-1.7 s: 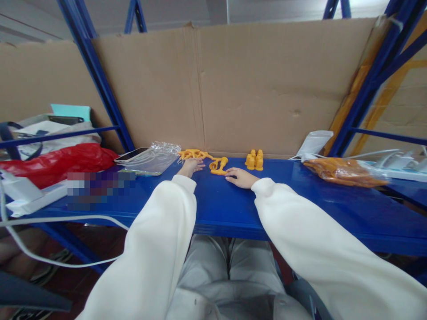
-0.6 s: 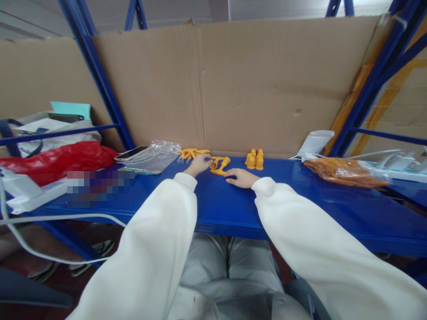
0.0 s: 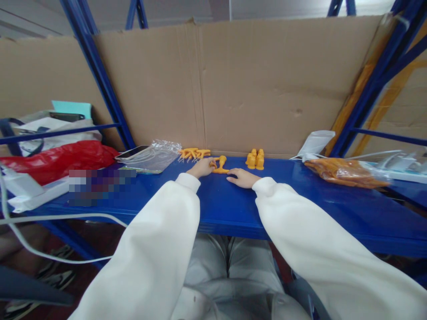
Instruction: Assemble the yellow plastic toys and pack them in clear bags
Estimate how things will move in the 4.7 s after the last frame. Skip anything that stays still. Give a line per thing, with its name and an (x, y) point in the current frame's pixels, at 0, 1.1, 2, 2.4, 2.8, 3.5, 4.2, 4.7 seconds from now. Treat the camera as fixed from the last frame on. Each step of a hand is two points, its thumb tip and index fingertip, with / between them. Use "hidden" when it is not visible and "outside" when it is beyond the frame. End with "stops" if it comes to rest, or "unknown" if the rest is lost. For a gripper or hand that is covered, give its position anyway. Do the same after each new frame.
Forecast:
yellow T-handle corkscrew: (215, 160) (212, 153) (226, 163) (222, 160) (225, 150) (228, 150) (228, 154) (226, 153)
yellow plastic cap: (212, 164) (219, 154) (235, 164) (234, 161) (243, 151) stops
left hand: (213, 169)/(215, 167) (215, 154)/(218, 153) (225, 165)/(230, 162) (218, 164)/(223, 157) (220, 155)/(223, 142) (224, 156)/(227, 143) (225, 160)/(226, 148) (223, 159)/(225, 148)
right hand: (225, 179)/(223, 175) (223, 179)/(218, 176) (229, 168)/(227, 162) (234, 165)/(227, 158) (240, 156)/(240, 142) (244, 145)/(245, 149) (244, 147)/(244, 151) (245, 153)/(243, 148)

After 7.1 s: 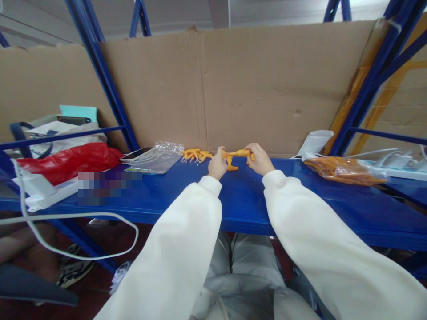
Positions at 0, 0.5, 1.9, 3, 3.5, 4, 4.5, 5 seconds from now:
yellow T-handle corkscrew: (228, 155) (229, 157) (229, 157) (229, 157) (230, 157) (233, 156) (235, 158) (248, 148)
yellow plastic cap: (245, 153) (245, 154) (271, 148) (267, 161) stops
left hand: (224, 161)/(225, 150) (227, 163)/(228, 154) (226, 164)/(226, 156) (226, 163)/(227, 156) (226, 163)/(228, 154) (228, 160)/(233, 151) (230, 162)/(237, 154) (242, 162)/(242, 161)
right hand: (249, 157)/(241, 151) (251, 157)/(242, 152) (268, 153)/(269, 142) (268, 162)/(267, 154) (268, 152)/(265, 149) (237, 160)/(239, 167) (232, 165)/(238, 170) (238, 156)/(242, 160)

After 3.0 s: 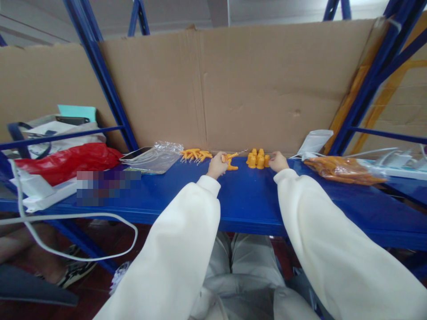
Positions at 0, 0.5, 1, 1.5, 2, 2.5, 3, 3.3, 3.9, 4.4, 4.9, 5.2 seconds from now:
yellow T-handle corkscrew: (229, 156) (230, 157) (233, 156) (235, 158) (248, 147) (240, 149) (218, 142) (199, 152) (195, 152) stops
yellow T-handle corkscrew: (231, 167) (231, 167) (231, 167) (231, 167) (231, 167) (231, 167) (231, 167) (231, 167) (228, 168) (224, 166) (233, 156) (232, 150)
yellow plastic cap: (229, 159) (229, 159) (229, 159) (229, 159) (229, 159) (229, 159) (229, 159) (229, 159) (230, 158) (230, 160) (246, 146) (247, 153)
left hand: (226, 163)/(227, 156) (225, 163)/(228, 154) (228, 160)/(233, 151) (230, 161)/(237, 154) (242, 162)/(242, 161) (241, 162)/(241, 166) (217, 153)/(220, 153) (204, 157)/(207, 158) (226, 164)/(230, 165) (228, 172)/(225, 171) (232, 164)/(233, 159) (229, 160)/(235, 152)
right hand: (268, 161)/(267, 154) (268, 152)/(265, 149) (237, 160)/(239, 166) (232, 164)/(238, 170) (238, 156)/(241, 160) (235, 156)/(240, 163) (235, 162)/(237, 163) (237, 167)/(233, 166) (234, 174)/(229, 168) (237, 170)/(230, 168) (245, 147)/(248, 142) (244, 144)/(252, 154)

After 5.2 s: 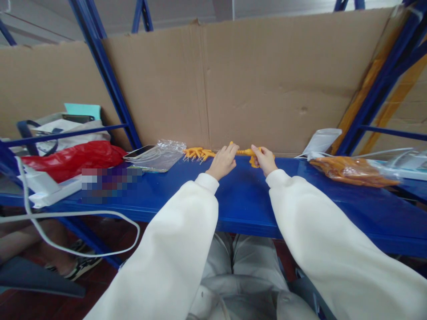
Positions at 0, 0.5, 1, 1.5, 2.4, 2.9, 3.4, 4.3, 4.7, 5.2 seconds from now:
yellow T-handle corkscrew: (234, 149) (227, 151) (227, 150) (227, 151) (225, 150) stops
yellow plastic cap: (250, 152) (241, 156) (241, 156) (243, 153) (242, 154) (241, 157) (245, 151) (243, 155) (244, 153) (243, 151)
left hand: (231, 159)/(238, 151) (222, 154)/(228, 143) (220, 154)/(225, 139) (222, 155)/(225, 141) (220, 155)/(223, 140) (220, 155)/(225, 142) (223, 155)/(223, 142) (223, 153)/(227, 139) stops
right hand: (247, 143)/(255, 153) (240, 152)/(242, 157) (238, 155)/(242, 159) (242, 156)/(241, 151) (244, 147)/(245, 157) (239, 154)/(243, 158) (246, 154)/(243, 147) (240, 151)/(246, 155) stops

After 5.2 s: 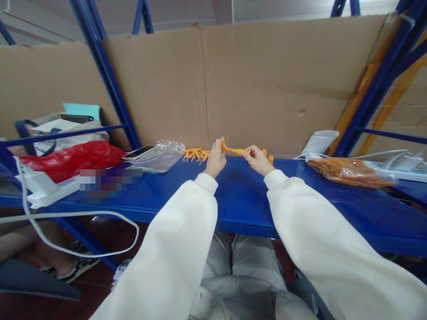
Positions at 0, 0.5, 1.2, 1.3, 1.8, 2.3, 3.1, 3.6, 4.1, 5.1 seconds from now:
yellow T-handle corkscrew: (226, 148) (226, 150) (224, 153) (224, 153) (224, 157) (219, 158) (222, 159) (223, 159) (223, 158) (233, 160)
yellow plastic cap: (243, 152) (243, 153) (241, 155) (241, 155) (241, 156) (261, 146) (275, 162) (274, 162) (273, 161) (271, 163)
left hand: (222, 153)/(225, 138) (222, 154)/(224, 140) (222, 158)/(222, 145) (222, 159)/(222, 146) (224, 163)/(224, 152) (216, 166)/(216, 154) (219, 164)/(221, 154) (219, 164)/(221, 154) (220, 164)/(222, 152) (228, 165)/(237, 153)
right hand: (239, 151)/(244, 154) (240, 155)/(240, 152) (240, 158)/(238, 153) (241, 158)/(238, 154) (247, 156)/(239, 156) (263, 151)/(261, 145) (272, 167)/(271, 163) unknown

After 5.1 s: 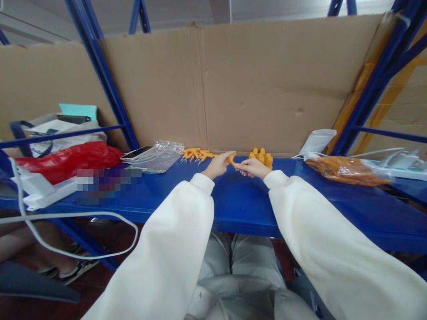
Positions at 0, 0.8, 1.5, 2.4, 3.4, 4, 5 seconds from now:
yellow T-handle corkscrew: (232, 160) (246, 151) (240, 146) (208, 153) (213, 155) hidden (210, 155)
left hand: (226, 164)/(235, 153) (240, 163)/(238, 164) (238, 161)/(237, 163) (209, 156)/(210, 157) (215, 162)/(218, 159) (227, 158)/(228, 158) (230, 164)/(235, 165)
right hand: (230, 161)/(239, 171) (237, 156)/(242, 164) (242, 158)/(241, 157) (241, 161)/(239, 159) (239, 163)/(238, 162) (239, 162)/(238, 163) unknown

